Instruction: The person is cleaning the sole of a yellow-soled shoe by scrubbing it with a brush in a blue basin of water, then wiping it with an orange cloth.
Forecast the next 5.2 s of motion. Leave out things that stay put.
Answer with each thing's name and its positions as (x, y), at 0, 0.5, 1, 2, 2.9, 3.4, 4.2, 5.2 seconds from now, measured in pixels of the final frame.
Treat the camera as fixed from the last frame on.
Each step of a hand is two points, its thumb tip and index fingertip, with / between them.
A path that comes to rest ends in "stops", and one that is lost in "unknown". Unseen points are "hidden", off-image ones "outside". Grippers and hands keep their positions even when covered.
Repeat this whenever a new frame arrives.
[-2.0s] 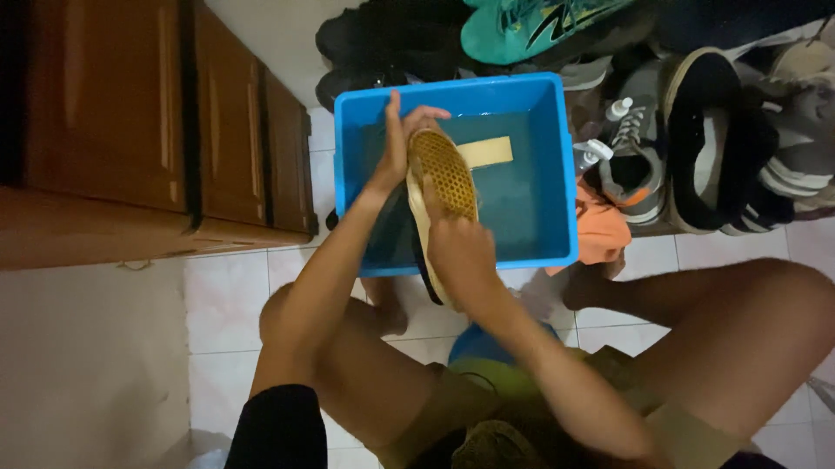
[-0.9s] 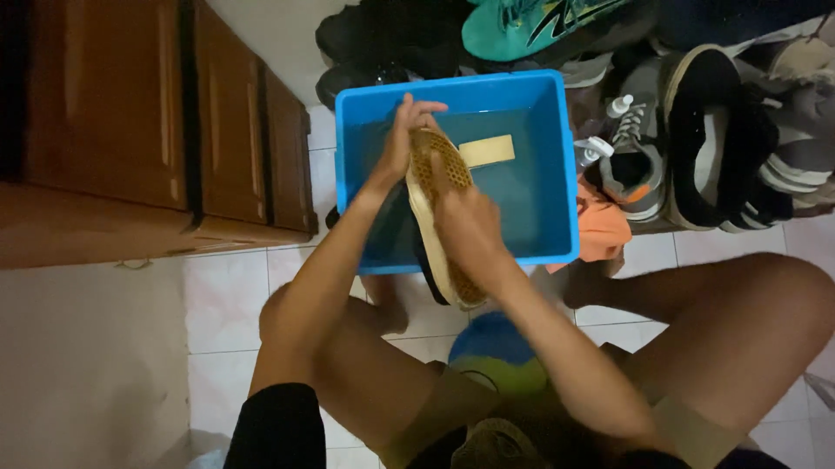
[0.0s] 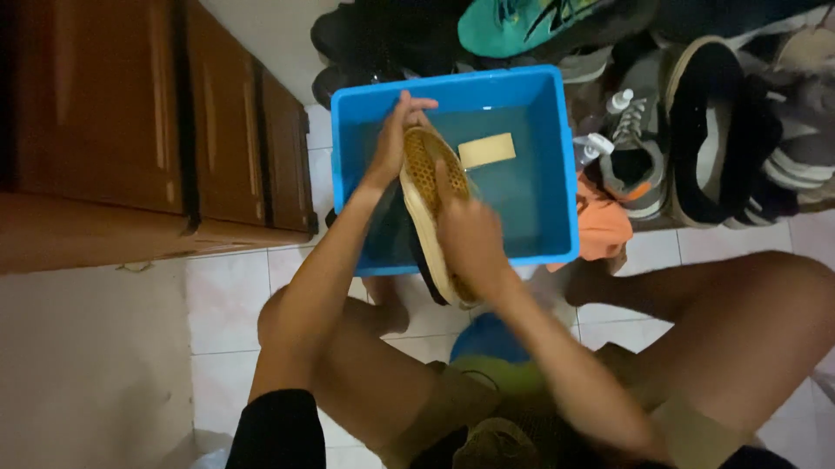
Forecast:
black sneaker with yellow waffle sole: (438, 214) (440, 209) (442, 207) (444, 215) (467, 222) (467, 221) (474, 225) (468, 222)
toothbrush: (440, 164) (426, 183) (426, 198) (498, 201) (486, 147) (478, 158) (493, 129) (473, 153)
left hand: (404, 96)/(440, 105) (410, 101)/(440, 110) (405, 94)/(437, 108) (405, 111)/(426, 118) (455, 91)/(490, 129) (460, 91)/(489, 127) (457, 92)/(491, 120) (452, 90)/(489, 117)
right hand: (449, 207)/(439, 159) (445, 228)/(427, 184) (454, 248)/(428, 200) (520, 228)/(515, 229) (484, 142)/(498, 130) (475, 161)/(489, 141) (480, 137)/(505, 125) (469, 153)/(496, 142)

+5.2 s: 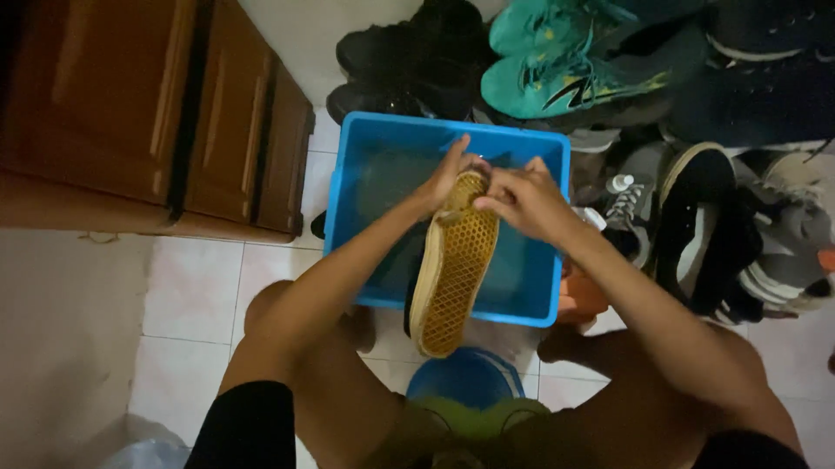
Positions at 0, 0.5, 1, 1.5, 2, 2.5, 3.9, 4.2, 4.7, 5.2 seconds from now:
black sneaker with yellow waffle sole: (455, 264) (462, 251) (458, 245) (454, 245) (454, 245) (458, 244) (463, 250) (458, 251) stops
toothbrush: (475, 206) (503, 168) (492, 183) (483, 195) (512, 170) (496, 169) (495, 166) (492, 171) (504, 171) (494, 182)
left hand: (466, 137)/(495, 168) (481, 121)/(506, 163) (458, 116)/(486, 153) (456, 116)/(482, 151) (457, 116)/(485, 150) (450, 114)/(487, 149) (456, 123)/(488, 162) (453, 125)/(487, 163) (442, 120)/(474, 159) (446, 123)/(476, 161)
right hand: (471, 205)/(499, 200) (503, 166)/(520, 170) (490, 182)/(507, 182) (482, 193)/(508, 193) (513, 165)/(532, 169) (498, 161)/(519, 167) (496, 166)/(517, 184) (491, 163)/(513, 185) (509, 168)/(529, 185) (494, 182)/(518, 192)

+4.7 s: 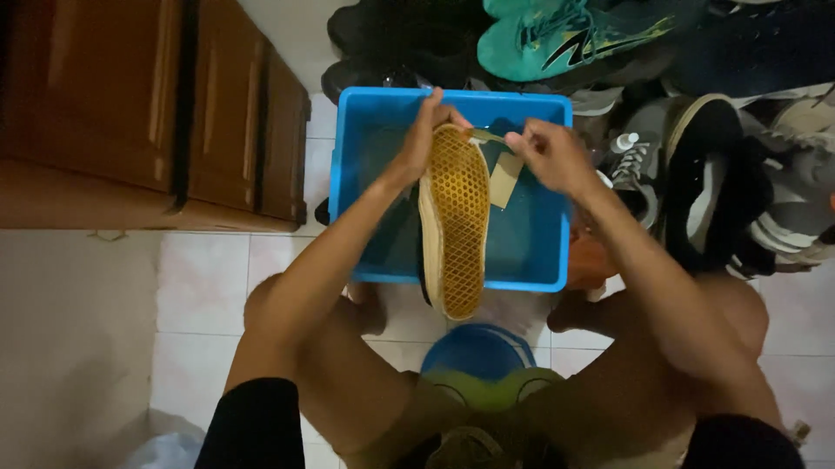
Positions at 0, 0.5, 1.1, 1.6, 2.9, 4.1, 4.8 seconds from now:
toothbrush: (502, 139) (494, 152) (489, 154) (489, 154) (483, 157) (481, 175) (485, 179)
left hand: (437, 90)/(472, 129) (441, 93)/(473, 131) (437, 89)/(472, 130) (443, 91)/(473, 132) (442, 90)/(471, 131) (429, 99)/(455, 135) (435, 98)/(458, 135)
right hand: (507, 136)/(529, 153) (494, 151)/(518, 160) (495, 156)/(515, 162) (497, 161)/(514, 166) (483, 162)/(503, 172) (489, 184)/(499, 210) (491, 185)/(498, 211)

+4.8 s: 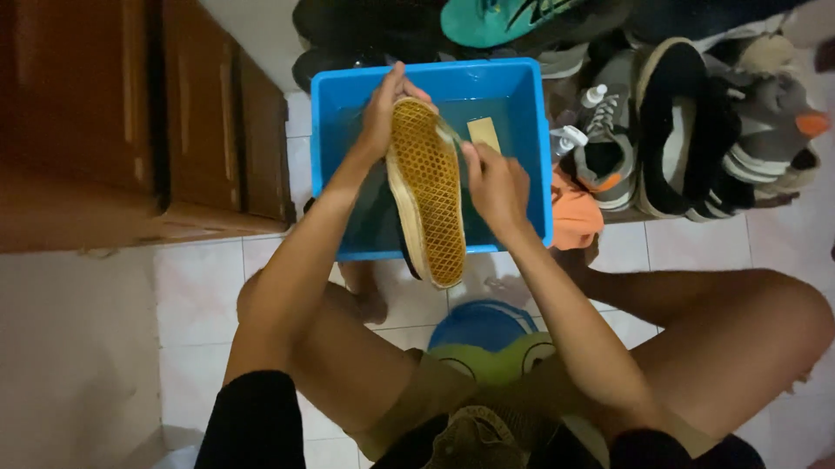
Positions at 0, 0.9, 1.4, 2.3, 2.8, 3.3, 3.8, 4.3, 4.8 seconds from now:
toothbrush: (461, 143) (451, 187) (455, 158) (476, 178) (475, 163) (433, 190) (427, 154) (434, 190) (442, 152)
left hand: (401, 67)/(429, 103) (395, 68)/(424, 106) (401, 69)/(426, 109) (374, 79)/(401, 110) (367, 82)/(399, 111) (383, 82)/(409, 109) (391, 79)/(414, 110) (391, 78)/(409, 100) (394, 79)/(410, 99)
right hand: (467, 148)/(477, 174) (453, 196)/(469, 204) (455, 160)/(473, 180) (489, 189)/(478, 180) (484, 195)/(474, 161) (456, 244)/(437, 191) (445, 200)/(431, 152) (459, 244)/(436, 191) (451, 194)/(445, 148)

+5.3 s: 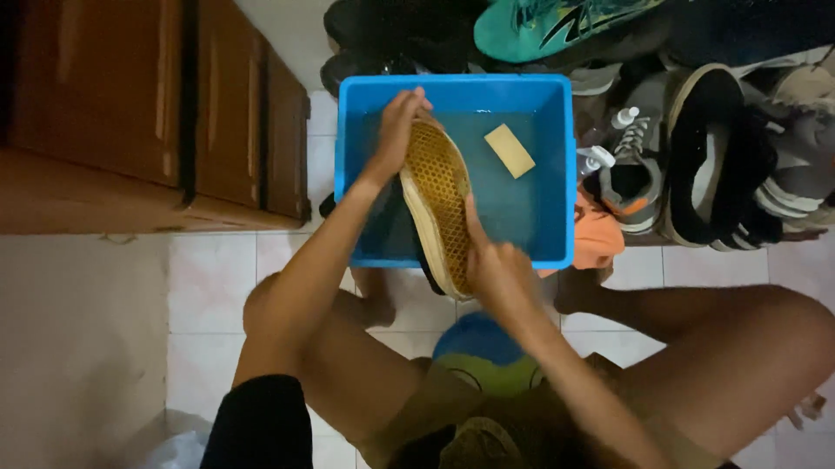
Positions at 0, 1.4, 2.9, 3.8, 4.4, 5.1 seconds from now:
toothbrush: (467, 195) (491, 199) (469, 195) (486, 204) (458, 201) (512, 187)
right hand: (476, 250)/(470, 197) (501, 207)/(483, 192) (468, 195)/(484, 198) (490, 202)/(515, 223) (465, 201)/(489, 219) (520, 185)/(546, 196)

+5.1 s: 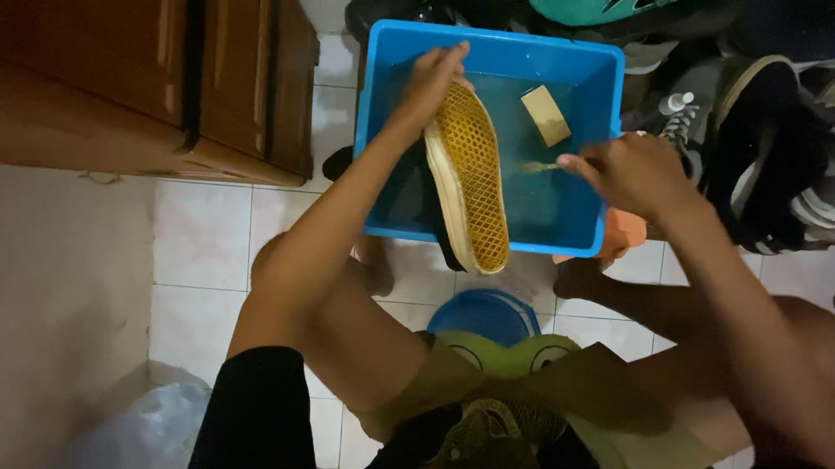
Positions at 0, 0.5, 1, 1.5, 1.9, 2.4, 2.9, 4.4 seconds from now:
black sneaker with yellow waffle sole: (468, 177) (456, 169) (475, 153) (482, 195) (473, 193) (474, 194) (482, 201) (475, 201)
toothbrush: (552, 165) (544, 161) (557, 125) (502, 82) (508, 76) (535, 107) (560, 136) (528, 150)
left hand: (462, 49)/(463, 73) (404, 48)/(418, 61) (410, 163)/(407, 139) (438, 236)/(441, 220) (493, 85)/(486, 82) (498, 86)/(485, 78) (500, 86)/(525, 93) (490, 83)/(507, 109)
right hand: (563, 164)/(585, 179) (555, 174)/(546, 181) (560, 115)/(544, 113) (516, 94)/(509, 110) (520, 88)/(504, 99) (549, 195)/(553, 205) (583, 132)/(564, 143) (513, 158)/(533, 149)

